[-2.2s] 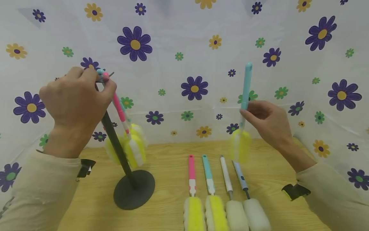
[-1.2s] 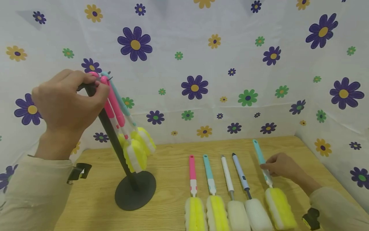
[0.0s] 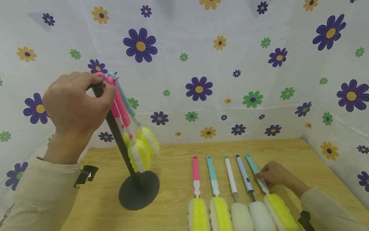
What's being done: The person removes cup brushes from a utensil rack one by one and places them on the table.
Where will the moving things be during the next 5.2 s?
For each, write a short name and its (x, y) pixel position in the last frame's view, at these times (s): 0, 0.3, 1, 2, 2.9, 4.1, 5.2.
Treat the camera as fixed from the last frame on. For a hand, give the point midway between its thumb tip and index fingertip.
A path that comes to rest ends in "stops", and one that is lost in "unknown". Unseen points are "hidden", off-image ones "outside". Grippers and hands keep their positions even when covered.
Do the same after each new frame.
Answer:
pink-handled yellow sponge brush: (127, 128) (127, 128) (127, 128) (123, 124) (128, 130) (299, 136) (286, 183)
right hand: (248, 175) (249, 175) (229, 143) (124, 120) (126, 120) (286, 127) (267, 167)

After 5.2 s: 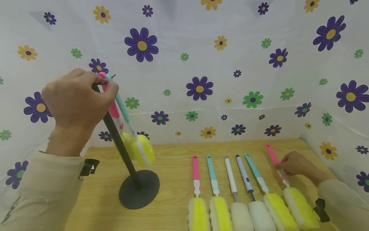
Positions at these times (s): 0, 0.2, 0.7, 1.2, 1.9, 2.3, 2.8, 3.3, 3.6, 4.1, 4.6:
teal slotted-handle yellow sponge brush: (129, 124) (129, 124) (129, 124) (129, 124) (129, 124) (129, 124) (118, 131) (118, 133) (127, 128) (198, 107) (279, 104)
right hand: (267, 167) (264, 168) (261, 171) (261, 163) (199, 138) (139, 126) (118, 122) (117, 124) (126, 119) (192, 101) (268, 99)

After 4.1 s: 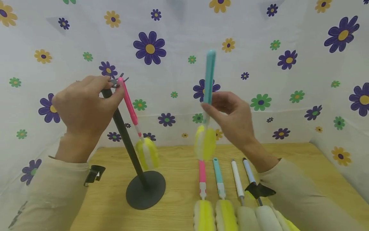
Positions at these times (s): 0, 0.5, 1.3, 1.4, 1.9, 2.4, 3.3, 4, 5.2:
teal slotted-handle yellow sponge brush: (207, 109) (290, 107) (316, 171) (315, 174) (308, 184) (304, 185) stops
right hand: (200, 103) (277, 101) (292, 152) (290, 157) (286, 166) (282, 171) (278, 158) (209, 138) (130, 121)

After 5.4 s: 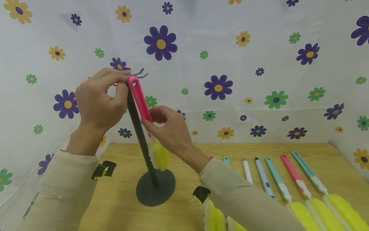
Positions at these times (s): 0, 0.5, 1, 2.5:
pink slotted-handle yellow sponge brush: (149, 128) (171, 124) (193, 152) (193, 191)
right hand: (142, 117) (165, 111) (188, 132) (187, 172)

